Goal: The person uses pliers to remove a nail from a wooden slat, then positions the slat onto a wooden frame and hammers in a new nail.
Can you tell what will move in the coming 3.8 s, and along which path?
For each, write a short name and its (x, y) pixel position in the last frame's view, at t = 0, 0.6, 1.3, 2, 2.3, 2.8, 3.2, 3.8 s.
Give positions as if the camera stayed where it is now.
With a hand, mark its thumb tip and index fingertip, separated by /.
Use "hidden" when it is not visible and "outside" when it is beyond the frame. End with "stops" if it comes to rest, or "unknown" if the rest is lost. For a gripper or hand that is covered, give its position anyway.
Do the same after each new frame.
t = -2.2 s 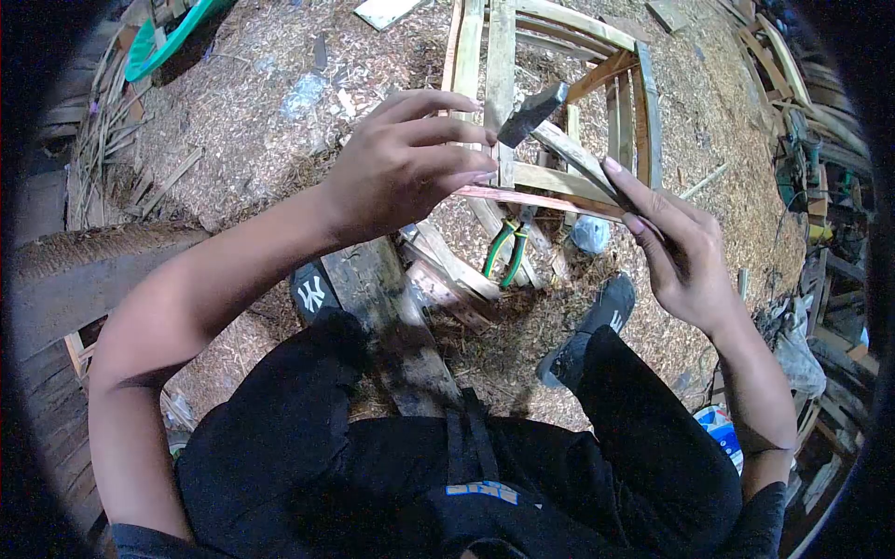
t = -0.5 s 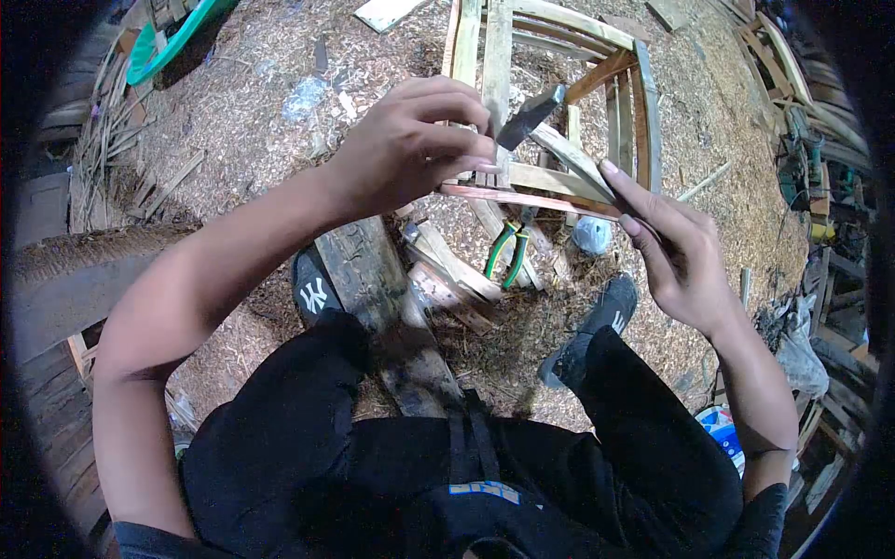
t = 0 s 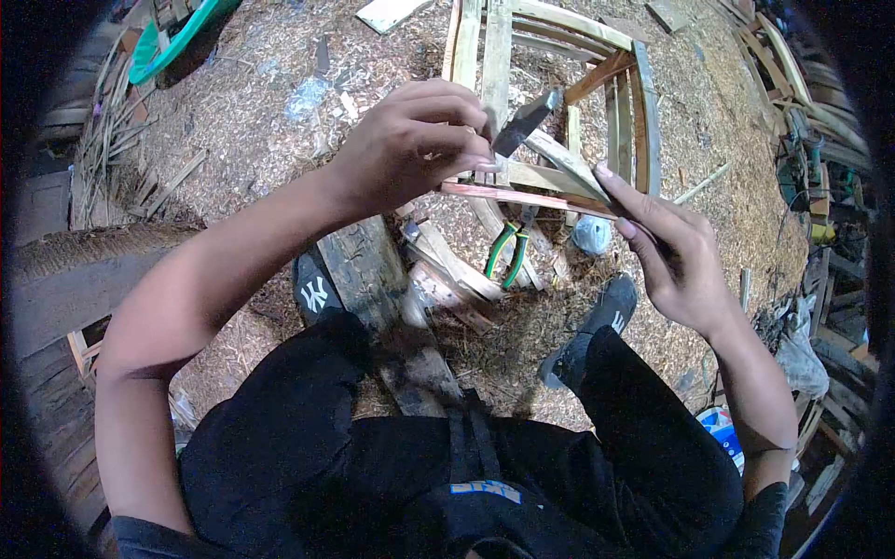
left hand: (468, 163)/(477, 154) (471, 160)/(477, 151) (461, 183)/(479, 145) (469, 185)/(489, 155) (477, 191)/(489, 153) (471, 190)/(484, 150) (470, 187)/(476, 140) (470, 182)/(481, 123)
right hand: (626, 227)/(599, 169) (625, 223)/(599, 166) (626, 227)/(592, 168) (631, 213)/(595, 156) (629, 215)/(598, 155) (629, 217)/(598, 157) (641, 210)/(597, 153) (651, 210)/(593, 151)

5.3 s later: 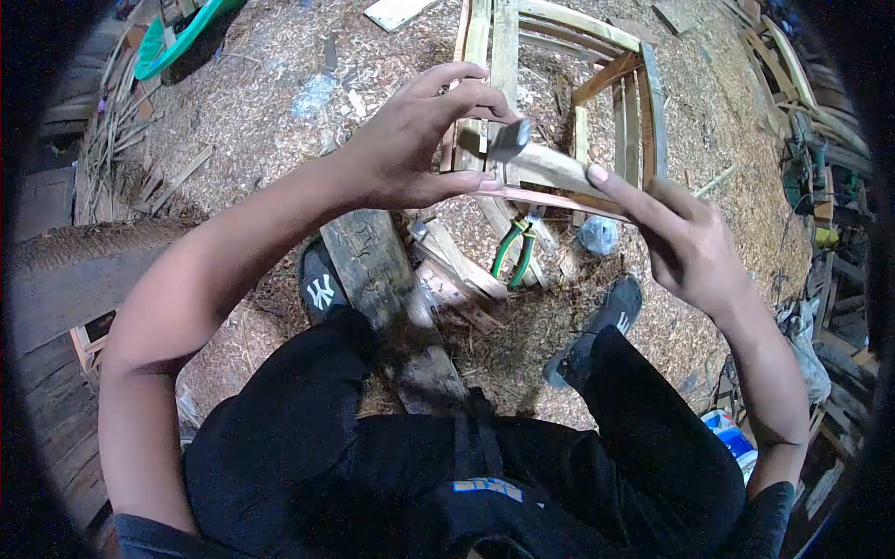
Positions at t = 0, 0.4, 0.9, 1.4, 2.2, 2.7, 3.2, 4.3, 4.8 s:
hammer with wooden handle: (557, 165) (575, 192) (587, 196) (583, 188) (591, 180) (585, 172) (594, 172) (572, 162) (575, 199)
right hand: (654, 229)/(598, 179) (644, 234)/(591, 195) (642, 230)/(595, 194) (644, 231)/(598, 192) (641, 226)/(600, 185) (636, 225)/(598, 177) (637, 223)/(606, 180) (636, 222)/(599, 171) (632, 230)/(601, 196)

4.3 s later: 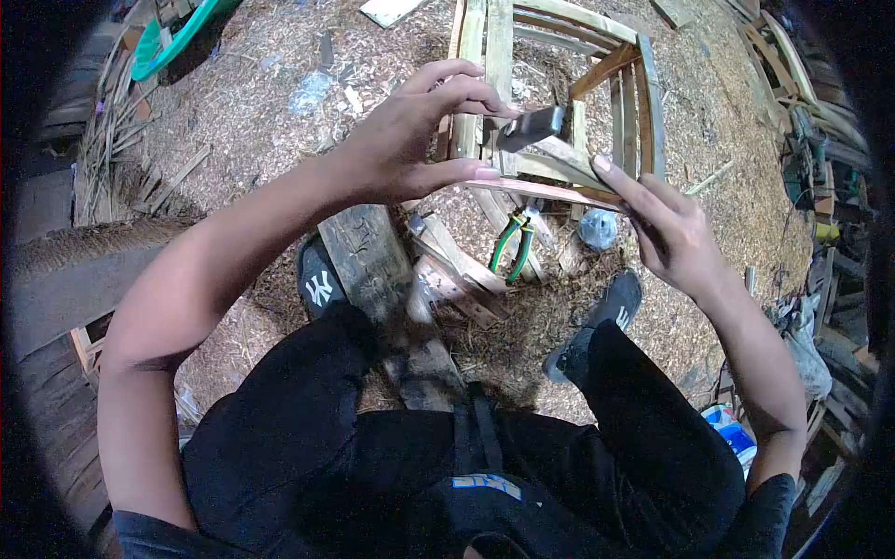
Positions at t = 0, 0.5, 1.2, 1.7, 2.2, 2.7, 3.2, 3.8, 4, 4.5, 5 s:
hammer with wooden handle: (568, 155) (571, 192) (555, 182) (559, 185) (566, 183) (563, 165) (595, 152) (606, 177) (575, 161) (560, 155) (554, 152)
right hand: (634, 216)/(595, 164) (629, 223)/(596, 188) (626, 213)/(591, 172) (628, 209)/(591, 174) (629, 206)/(597, 160) (636, 220)/(591, 168) (646, 216)/(602, 165) (639, 223)/(586, 176) (642, 220)/(595, 172) stops

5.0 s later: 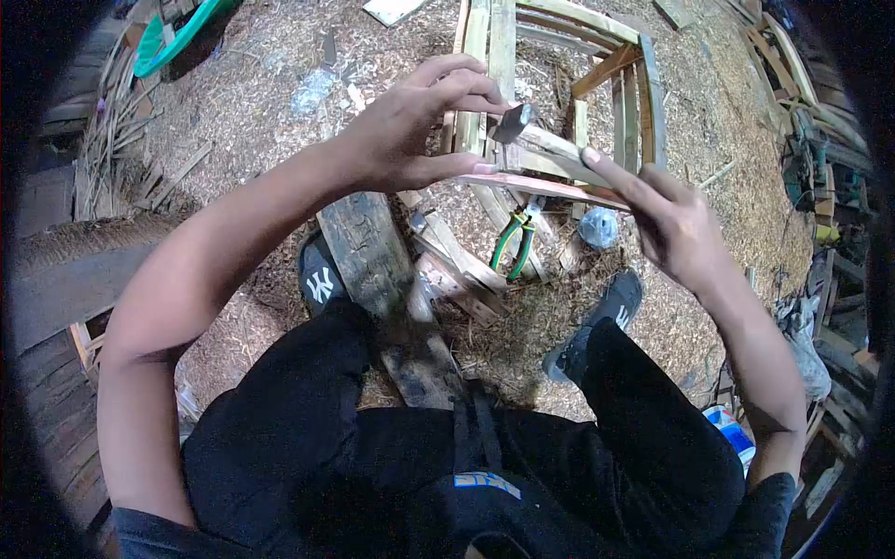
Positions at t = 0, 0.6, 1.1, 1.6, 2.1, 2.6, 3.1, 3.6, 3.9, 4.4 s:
hammer with wooden handle: (557, 150) (601, 148) (556, 158) (661, 96) (654, 110) (635, 107) (631, 109) (621, 109) stops
left hand: (475, 164)/(503, 107) (475, 167)/(507, 100) (452, 207)/(514, 81) (530, 164)/(487, 137) (530, 178)/(484, 147) (541, 160)/(503, 135) (530, 107)/(532, 65) (521, 101)/(529, 74) (507, 89)/(524, 72) (507, 91)/(521, 57)
right hand: (645, 210)/(591, 166) (639, 212)/(601, 162) (639, 211)/(592, 157) (685, 162)/(682, 111) (684, 173)/(674, 123) (671, 169)/(657, 121) (667, 172)/(652, 124) stops

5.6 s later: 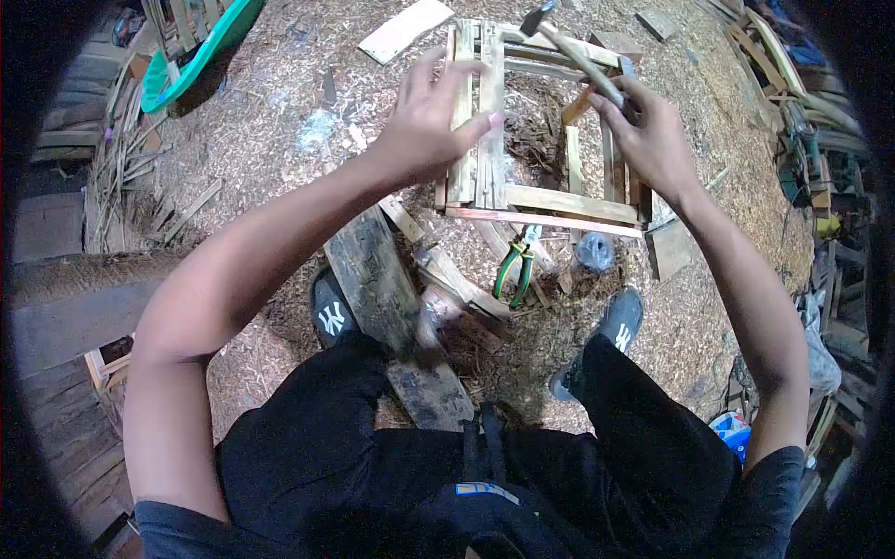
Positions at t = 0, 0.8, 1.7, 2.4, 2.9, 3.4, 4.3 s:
hammer with wooden handle: (580, 60) (650, 97) (658, 129) (665, 169) (663, 194) (664, 211) (647, 246)
left hand: (491, 121)/(476, 67) (494, 120)/(448, 86) (499, 112)/(481, 103) (500, 109)/(489, 110) (497, 102)/(485, 106) (500, 102)/(487, 105) (408, 146)/(408, 137)
right hand: (597, 102)/(605, 91) (627, 125)/(641, 126) (639, 117)/(640, 140) (640, 119)/(635, 150) (642, 119)/(633, 146) (641, 123)/(629, 154) (619, 168)/(613, 171)

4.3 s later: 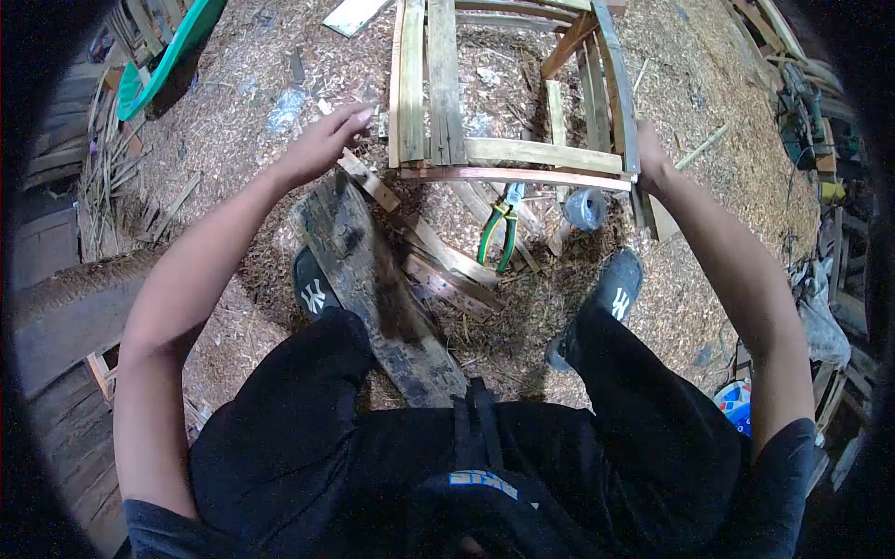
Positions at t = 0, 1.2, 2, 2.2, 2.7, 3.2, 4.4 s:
slatted wooden frame: (510, 80) (510, 80) (512, 71) (508, 68) (503, 66) (497, 66) (495, 67)
left hand: (369, 112)/(373, 104) (362, 156)/(363, 145) outside outside outside outside outside
right hand: (604, 120)/(599, 124) (607, 212)/(597, 204) (680, 74)/(678, 77) (645, 9)/(641, 12) outside outside outside

